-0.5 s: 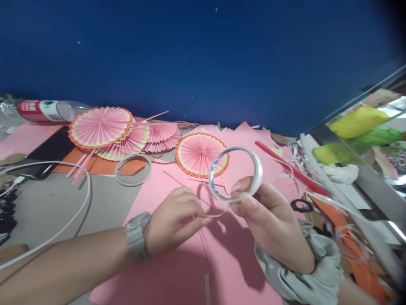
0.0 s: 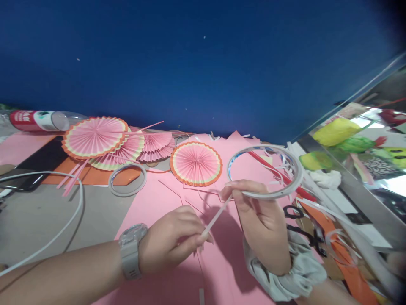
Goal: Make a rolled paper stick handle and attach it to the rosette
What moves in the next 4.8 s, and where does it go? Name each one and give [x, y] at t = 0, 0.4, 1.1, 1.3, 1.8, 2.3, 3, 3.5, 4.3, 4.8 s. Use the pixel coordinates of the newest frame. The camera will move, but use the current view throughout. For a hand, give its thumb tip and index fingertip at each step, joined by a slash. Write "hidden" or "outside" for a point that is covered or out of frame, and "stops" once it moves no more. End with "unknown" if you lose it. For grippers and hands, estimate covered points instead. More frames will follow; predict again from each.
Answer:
white double-sided tape roll: [265, 172] [278, 175] [317, 184] [261, 190] [203, 198] [209, 194] [201, 201] stops
narrow pink paper strip: [199, 261] [199, 261] [191, 235] [187, 233] [179, 224] [176, 226] [177, 225] stops
left hand: [206, 238]/[213, 249] [190, 209]/[210, 202] outside/[215, 282] outside/[206, 277] outside/[193, 276] outside/[193, 270] outside/[197, 277] outside/[192, 261] outside/[189, 257] unknown

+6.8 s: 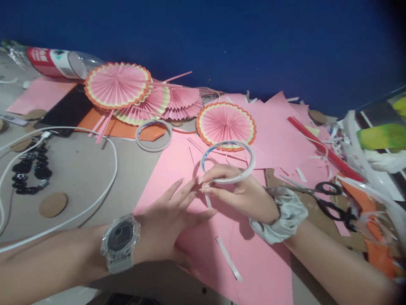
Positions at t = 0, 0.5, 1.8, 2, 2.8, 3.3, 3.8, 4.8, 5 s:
right hand: [206, 189]/[201, 184] [211, 195]/[205, 192] [204, 182]/[200, 176] [201, 179]/[199, 171] [202, 177]/[199, 172] [201, 177]/[199, 170] stops

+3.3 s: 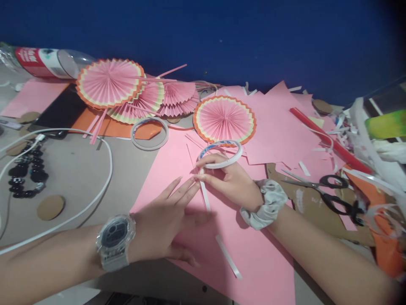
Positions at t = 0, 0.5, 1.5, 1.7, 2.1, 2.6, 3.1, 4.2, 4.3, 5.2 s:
white double-sided tape roll: [219, 154] [219, 155] [219, 154] [219, 153] [217, 153] [216, 153] [215, 153] [215, 154] [214, 153] [187, 170]
narrow pink paper strip: [202, 191] [202, 191] [202, 190] [202, 190] [202, 190] [201, 189] [200, 189] [201, 189] [201, 188] [198, 180]
left hand: [200, 263]/[212, 205] [200, 268]/[210, 203] [203, 262]/[215, 203] [203, 262]/[214, 203] [205, 258]/[218, 210] [204, 266]/[215, 207] [196, 265]/[216, 207] [203, 271]/[216, 206] [200, 269]/[217, 207] [202, 255]/[214, 197]

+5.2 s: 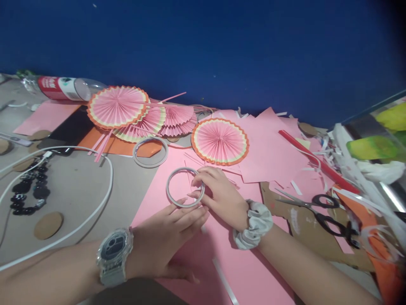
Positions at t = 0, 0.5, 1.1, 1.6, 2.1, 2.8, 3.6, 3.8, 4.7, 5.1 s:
white double-sided tape roll: [185, 187] [189, 180] [228, 169] [237, 178] [228, 172] [224, 174] [221, 173] [221, 173] [232, 166] [234, 169]
narrow pink paper strip: [195, 198] [195, 199] [201, 208] [198, 208] [200, 212] [200, 214] [198, 217] [197, 217] [195, 220] [195, 226]
left hand: [198, 280]/[211, 216] [194, 280]/[207, 218] [191, 294]/[214, 229] [197, 281]/[215, 228] [191, 296]/[215, 229] [191, 304]/[213, 228] [197, 281]/[210, 211] [197, 271]/[206, 205] [195, 265]/[205, 207] [194, 293]/[205, 217]
right hand: [193, 191]/[195, 189] [198, 192]/[196, 186] [208, 180]/[206, 189] [205, 197]/[213, 194] [204, 188]/[209, 188] [202, 189]/[208, 186] [205, 187]/[205, 187] [207, 185]/[205, 187] [209, 184]/[212, 186] [207, 183]/[215, 187]

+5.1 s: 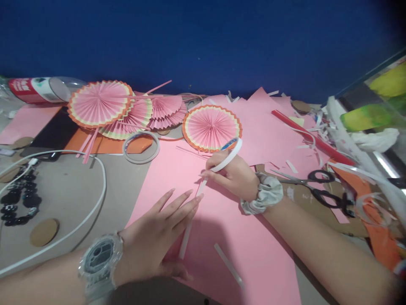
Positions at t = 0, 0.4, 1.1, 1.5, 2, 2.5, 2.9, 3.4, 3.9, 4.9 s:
white double-sided tape roll: [226, 155] [221, 154] [219, 157] [218, 157] [217, 158] [221, 152] [217, 155] [219, 154] [231, 161] [228, 158]
narrow pink paper strip: [192, 216] [193, 205] [190, 211] [190, 212] [190, 212] [189, 214] [188, 214] [188, 211] [178, 228] [182, 215]
left hand: [196, 278]/[202, 206] [199, 248]/[202, 208] [194, 222]/[202, 192] [194, 223]/[202, 192] [200, 226]/[204, 193] [202, 246]/[202, 195] [201, 247]/[202, 197] [204, 251]/[202, 198] [203, 199]/[201, 189] [206, 185]/[212, 197]
right hand: [201, 173]/[210, 175] [197, 173]/[206, 176] [195, 174]/[204, 173] [197, 171]/[205, 173] [199, 171]/[201, 171] [201, 171]/[202, 173] [199, 172]/[203, 172] [199, 172]/[205, 174] [204, 181]/[205, 182] [205, 168]/[207, 176]

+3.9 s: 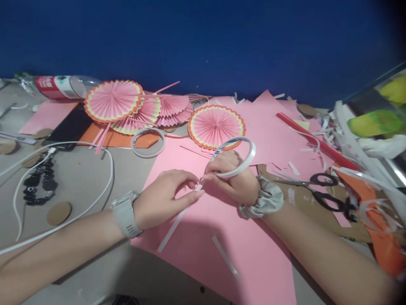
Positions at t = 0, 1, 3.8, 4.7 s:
white double-sided tape roll: [233, 158] [230, 154] [214, 161] [215, 162]
narrow pink paper strip: [180, 217] [183, 204] [188, 219] [188, 220]
black-handled scissors: [315, 187] [315, 187] [269, 199] [246, 192]
left hand: [204, 192]/[202, 183] [208, 178]/[213, 190] [213, 183]/[212, 196] [210, 186]/[214, 196]
right hand: [206, 175]/[207, 176] [207, 162]/[209, 170] [287, 210]/[270, 197] [263, 199]/[256, 193]

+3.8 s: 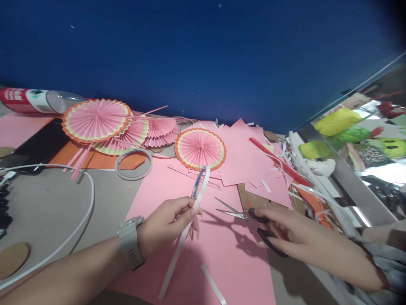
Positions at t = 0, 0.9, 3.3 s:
narrow pink paper strip: [177, 250] [177, 251] [171, 242]
black-handled scissors: [250, 219] [231, 214] [229, 214]
right hand: [264, 229]/[250, 216] [244, 221]/[239, 214] [241, 221]/[239, 219]

